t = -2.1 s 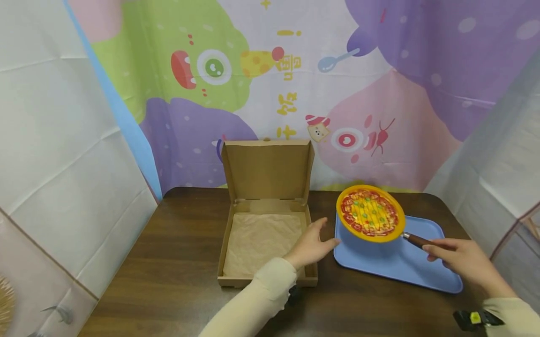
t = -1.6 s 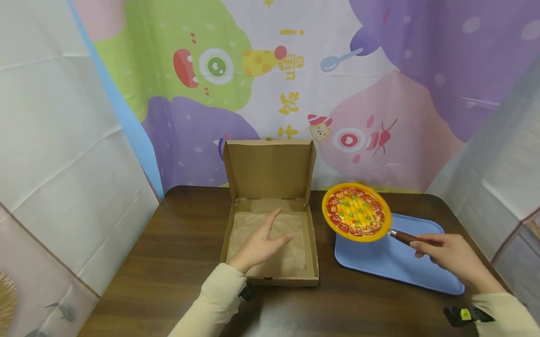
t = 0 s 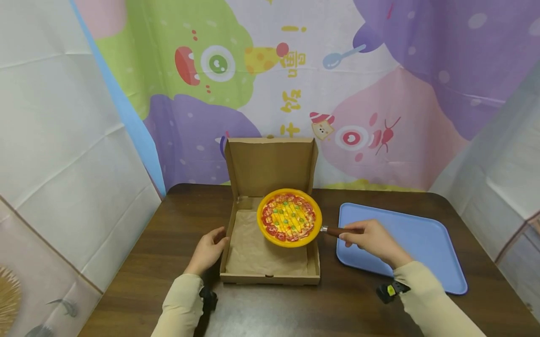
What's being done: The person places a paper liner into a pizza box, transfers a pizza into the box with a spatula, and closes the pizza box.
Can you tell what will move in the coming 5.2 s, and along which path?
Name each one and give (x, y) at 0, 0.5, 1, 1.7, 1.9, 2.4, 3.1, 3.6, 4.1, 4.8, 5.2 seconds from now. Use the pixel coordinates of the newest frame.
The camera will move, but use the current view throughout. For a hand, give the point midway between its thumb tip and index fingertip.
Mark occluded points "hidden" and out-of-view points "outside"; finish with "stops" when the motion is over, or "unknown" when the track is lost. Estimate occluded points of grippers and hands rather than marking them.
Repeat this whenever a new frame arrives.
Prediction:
round toy pizza: (289, 217) (273, 225) (268, 233) (267, 240) (267, 241) (267, 241) (267, 240) (266, 236) stops
metal spatula with wooden handle: (326, 229) (307, 234) (302, 240) (299, 244) (299, 244) (299, 244) (300, 242) (298, 238) (299, 238) (299, 232) (300, 228)
right hand: (333, 230) (316, 235) (310, 240) (307, 244) (307, 245) (307, 245) (306, 243) (305, 240) (305, 239) (306, 235) (308, 231)

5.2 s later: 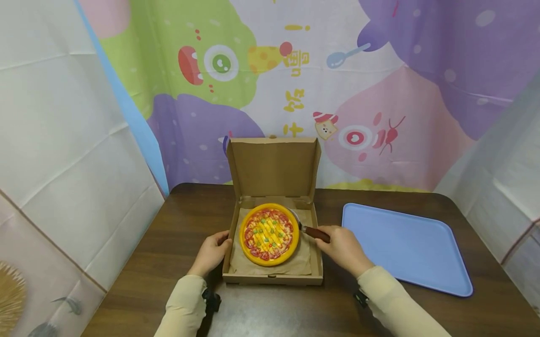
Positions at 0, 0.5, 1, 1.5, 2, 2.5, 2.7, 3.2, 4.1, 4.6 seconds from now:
metal spatula with wooden handle: (303, 228) (305, 225) (308, 223) (311, 221) (314, 219) (318, 212) (326, 210) (357, 208) (412, 226) (417, 241)
right hand: (311, 231) (312, 229) (314, 227) (316, 224) (319, 222) (326, 219) (335, 218) (366, 219) (421, 239) (429, 251)

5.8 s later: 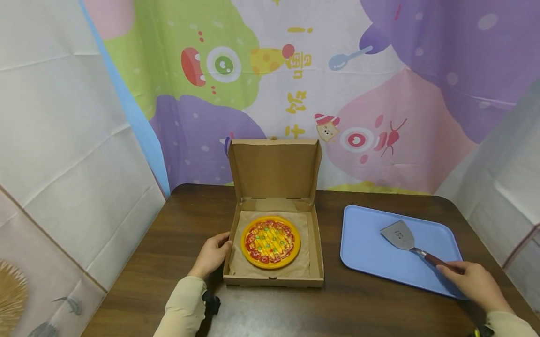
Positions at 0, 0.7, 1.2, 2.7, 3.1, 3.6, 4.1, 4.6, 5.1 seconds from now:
left hand: (232, 233) (233, 232) (231, 232) (227, 164) (231, 164) (232, 166) (233, 166) (229, 169) (229, 175)
right hand: (431, 259) (429, 260) (407, 234) (319, 159) (315, 159) (316, 158) (316, 158) (315, 161) (315, 172)

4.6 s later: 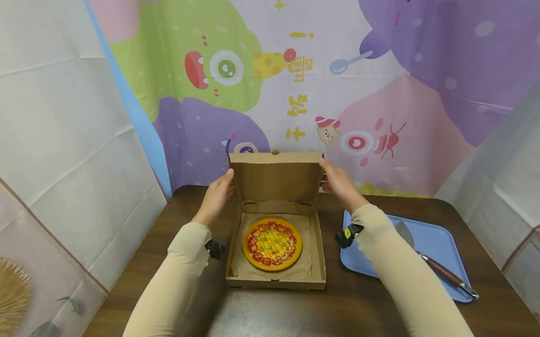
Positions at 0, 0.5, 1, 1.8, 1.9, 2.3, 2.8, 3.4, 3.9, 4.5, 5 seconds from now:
cardboard pizza box: (276, 218) (276, 223) (276, 228) (276, 238) (276, 239) (275, 241) stops
left hand: (231, 171) (231, 176) (230, 186) (230, 207) (230, 210) (231, 223) (233, 235) (233, 244) (234, 250) stops
right hand: (316, 163) (316, 174) (315, 186) (318, 206) (318, 209) (316, 220) (315, 233) (313, 246) (313, 254) stops

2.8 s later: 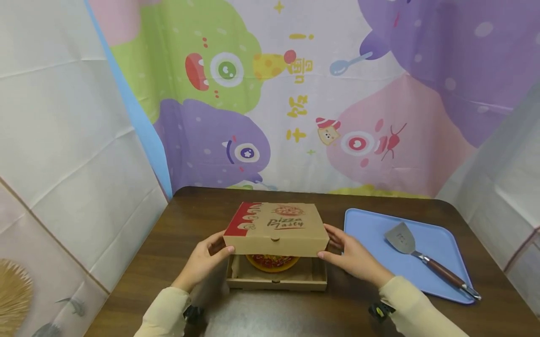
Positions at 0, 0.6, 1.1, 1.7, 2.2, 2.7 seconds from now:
left hand: (233, 236) (234, 245) (234, 251) stops
right hand: (315, 234) (314, 247) (314, 255) stops

